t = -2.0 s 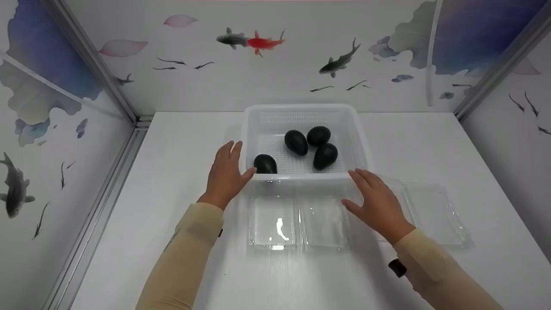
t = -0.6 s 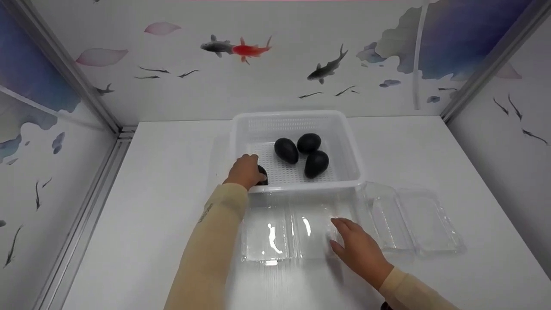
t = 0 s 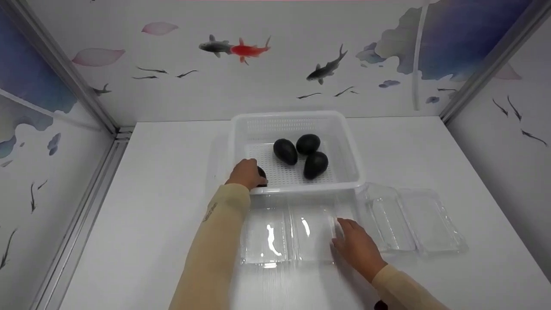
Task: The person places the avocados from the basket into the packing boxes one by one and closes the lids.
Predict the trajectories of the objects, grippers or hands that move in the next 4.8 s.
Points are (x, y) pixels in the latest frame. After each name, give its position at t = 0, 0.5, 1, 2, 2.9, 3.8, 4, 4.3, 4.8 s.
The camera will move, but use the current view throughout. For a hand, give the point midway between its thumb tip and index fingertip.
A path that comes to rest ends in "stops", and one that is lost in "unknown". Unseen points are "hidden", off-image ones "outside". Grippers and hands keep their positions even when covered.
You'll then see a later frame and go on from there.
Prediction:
dark avocado: (260, 177) (260, 175) (260, 174) (266, 165) (267, 157) (263, 176) (263, 180) (263, 188) (271, 203)
left hand: (267, 175) (267, 177) (267, 176) (271, 165) (273, 159) (269, 177) (268, 181) (268, 190) (275, 207)

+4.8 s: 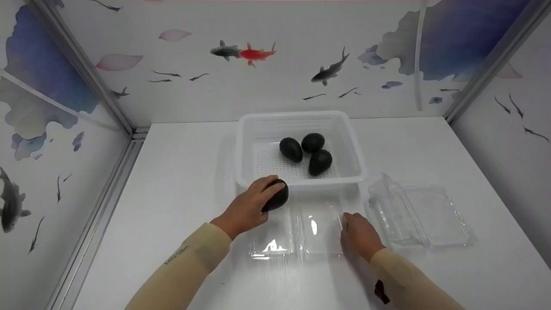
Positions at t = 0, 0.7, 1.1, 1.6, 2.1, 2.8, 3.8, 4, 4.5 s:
dark avocado: (275, 195) (277, 204) (276, 208) stops
left hand: (279, 198) (281, 207) (282, 211) (282, 212) (282, 211) (279, 211) stops

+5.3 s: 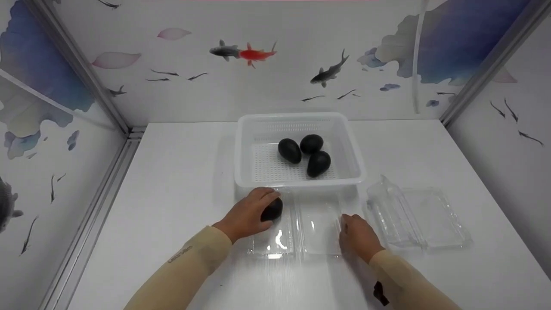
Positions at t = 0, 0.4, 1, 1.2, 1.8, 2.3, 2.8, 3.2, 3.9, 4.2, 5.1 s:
left hand: (280, 207) (281, 196) (273, 176) (271, 172) (271, 159) (274, 153) (280, 150) (283, 148) (291, 143) (294, 143) (293, 151)

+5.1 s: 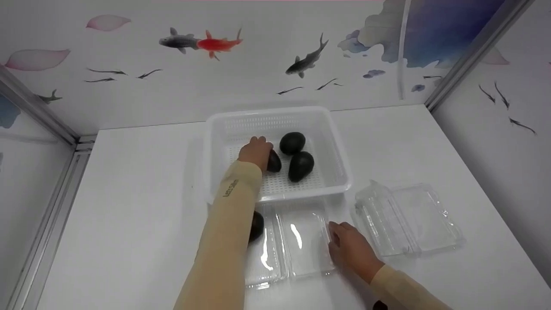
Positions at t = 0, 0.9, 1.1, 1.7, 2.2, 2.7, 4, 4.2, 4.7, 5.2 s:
dark avocado: (271, 160) (270, 167) (271, 166) (269, 158) (270, 158) (266, 165) (255, 199) (255, 209) (255, 228) (256, 242)
left hand: (272, 156) (270, 168) (271, 167) (270, 162) (272, 162) (269, 169) (258, 204) (258, 213) (258, 231) (259, 244)

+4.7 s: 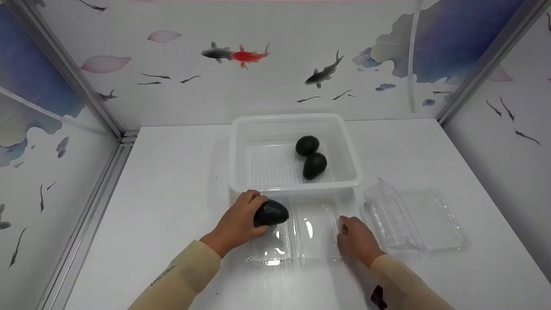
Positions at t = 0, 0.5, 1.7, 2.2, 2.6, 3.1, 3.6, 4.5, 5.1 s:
dark avocado: (270, 213) (271, 226) (274, 241) (275, 242) (275, 243) (276, 243) (276, 244) stops
left hand: (274, 213) (273, 226) (277, 242) (278, 243) (278, 242) (279, 242) (279, 242) (259, 224) (246, 222)

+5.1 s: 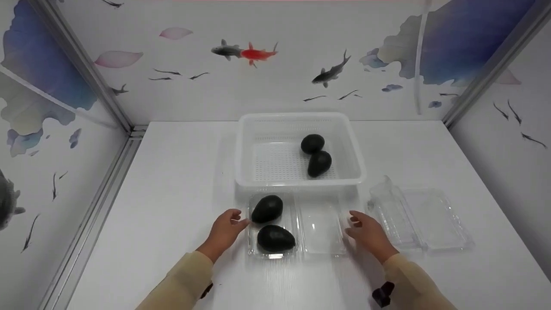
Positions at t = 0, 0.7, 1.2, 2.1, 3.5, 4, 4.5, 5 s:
right hand: (351, 222) (351, 221) (350, 219) (352, 231) (358, 229) (356, 224) (346, 220) (332, 218)

